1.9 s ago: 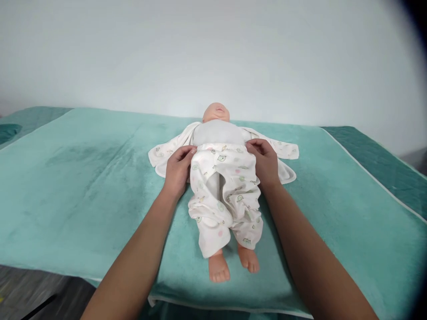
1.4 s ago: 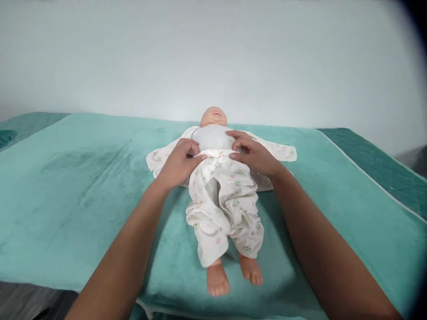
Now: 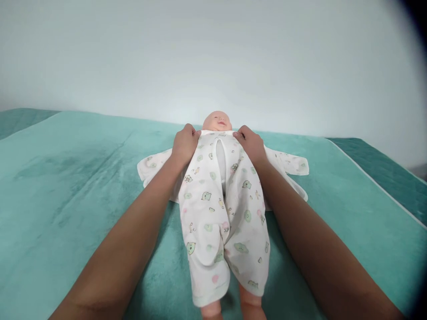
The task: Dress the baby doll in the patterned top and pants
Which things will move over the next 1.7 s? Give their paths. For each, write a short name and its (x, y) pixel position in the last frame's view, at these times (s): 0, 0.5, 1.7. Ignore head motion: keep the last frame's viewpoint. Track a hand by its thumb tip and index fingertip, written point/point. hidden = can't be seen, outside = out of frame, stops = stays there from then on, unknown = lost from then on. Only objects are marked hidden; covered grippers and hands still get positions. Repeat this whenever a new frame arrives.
left hand: (199, 133)/(195, 137) (198, 138)/(201, 140) (203, 176)/(202, 170)
right hand: (236, 134)/(240, 139) (240, 142)/(232, 136) (245, 148)/(246, 150)

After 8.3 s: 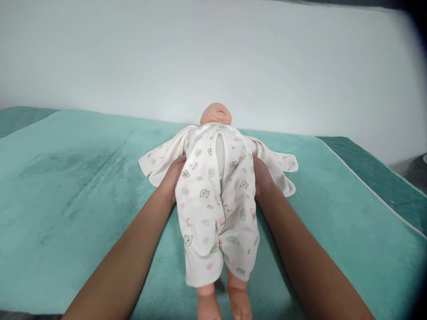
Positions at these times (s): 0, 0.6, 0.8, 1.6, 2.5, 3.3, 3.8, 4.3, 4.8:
patterned white baby pants: (218, 197) (218, 196) (218, 196) (218, 199) (216, 205) (219, 222) (220, 209) (224, 206) (227, 209)
left hand: (198, 160)/(199, 163) (189, 152)/(192, 149) (191, 150)/(196, 145) (193, 156)/(200, 144) (180, 241)/(189, 233) (173, 310)/(174, 310) outside/(232, 301) (225, 294)/(239, 274) (232, 289)/(244, 275)
right hand: (239, 154)/(233, 156) (250, 146)/(245, 142) (239, 144)/(231, 140) (229, 136)/(232, 137) (232, 281)/(224, 259) outside (240, 267)/(242, 251) (246, 282)/(247, 268) (262, 290)/(262, 289)

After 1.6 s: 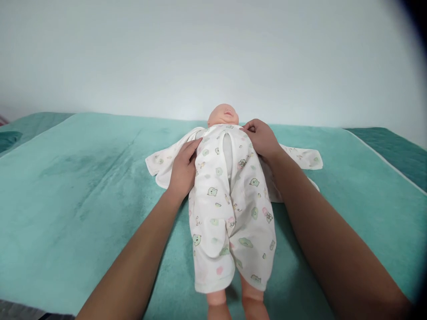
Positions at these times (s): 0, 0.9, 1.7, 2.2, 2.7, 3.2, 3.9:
patterned white baby pants: (230, 201) (228, 211) (233, 234) (233, 217) (238, 214) (242, 218) (243, 211)
left hand: (200, 155)/(208, 140) (188, 251)/(197, 241) outside outside (241, 319)/(258, 297) (251, 314)/(265, 299) (257, 312)/(268, 310)
right hand: (240, 131)/(244, 132) (249, 303)/(240, 278) outside (258, 282)/(259, 264) (267, 304)/(267, 287) (288, 319)/(289, 317) (284, 298)/(292, 309)

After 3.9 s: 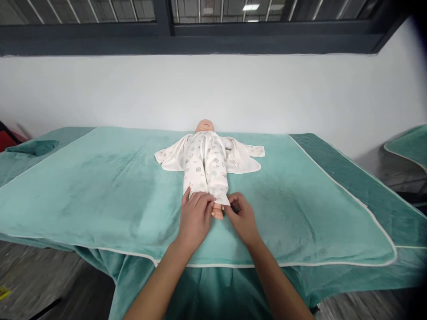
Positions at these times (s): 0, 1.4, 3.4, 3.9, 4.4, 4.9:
patterned white baby pants: (206, 165) (207, 177) (210, 175) (207, 171) (209, 172) (205, 178)
left hand: (210, 202)/(216, 203) (197, 223)/(200, 216) (199, 172)/(198, 165) (200, 168)/(199, 163) (194, 167)/(196, 165) (179, 173)/(185, 174)
right hand: (226, 204)/(228, 207) (231, 181)/(232, 185) (216, 169)/(217, 167) unknown

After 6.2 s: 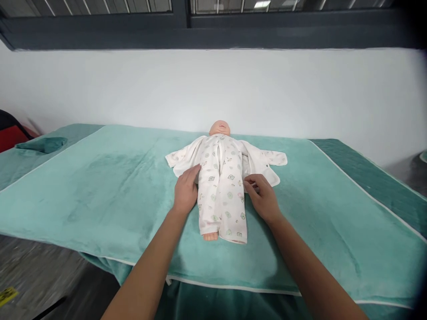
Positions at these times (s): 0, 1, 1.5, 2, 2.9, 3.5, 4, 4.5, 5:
left hand: (190, 183)/(200, 169) (184, 179)/(189, 177) (184, 179)/(190, 176) (193, 182)/(202, 179) (196, 182)/(195, 189) (196, 175)/(193, 186) (196, 180)/(202, 180) (184, 173)/(182, 170) (183, 173)/(178, 168)
right hand: (246, 183)/(245, 183) (218, 232)/(215, 237) (209, 247)/(207, 251) (242, 240)/(240, 233) (226, 241)/(227, 225) (210, 246)/(207, 252) (220, 231)/(219, 235) (262, 180)/(271, 179) (230, 174)/(221, 169)

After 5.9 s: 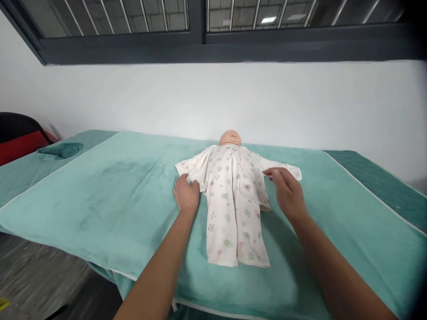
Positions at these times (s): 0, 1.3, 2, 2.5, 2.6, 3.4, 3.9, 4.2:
left hand: (194, 181)/(188, 174) (210, 154)/(212, 151) (227, 141)/(227, 144) (234, 137)/(233, 140) (234, 138)/(233, 140) (233, 137)/(232, 141) (231, 143)/(232, 141) (232, 143)/(234, 144)
right hand: (272, 170)/(264, 173) (236, 139)/(237, 144) (236, 140)/(235, 142) (238, 137)/(236, 139) (239, 136)/(236, 138) (236, 142)/(231, 141) (234, 145)/(234, 142) (238, 145)/(234, 145)

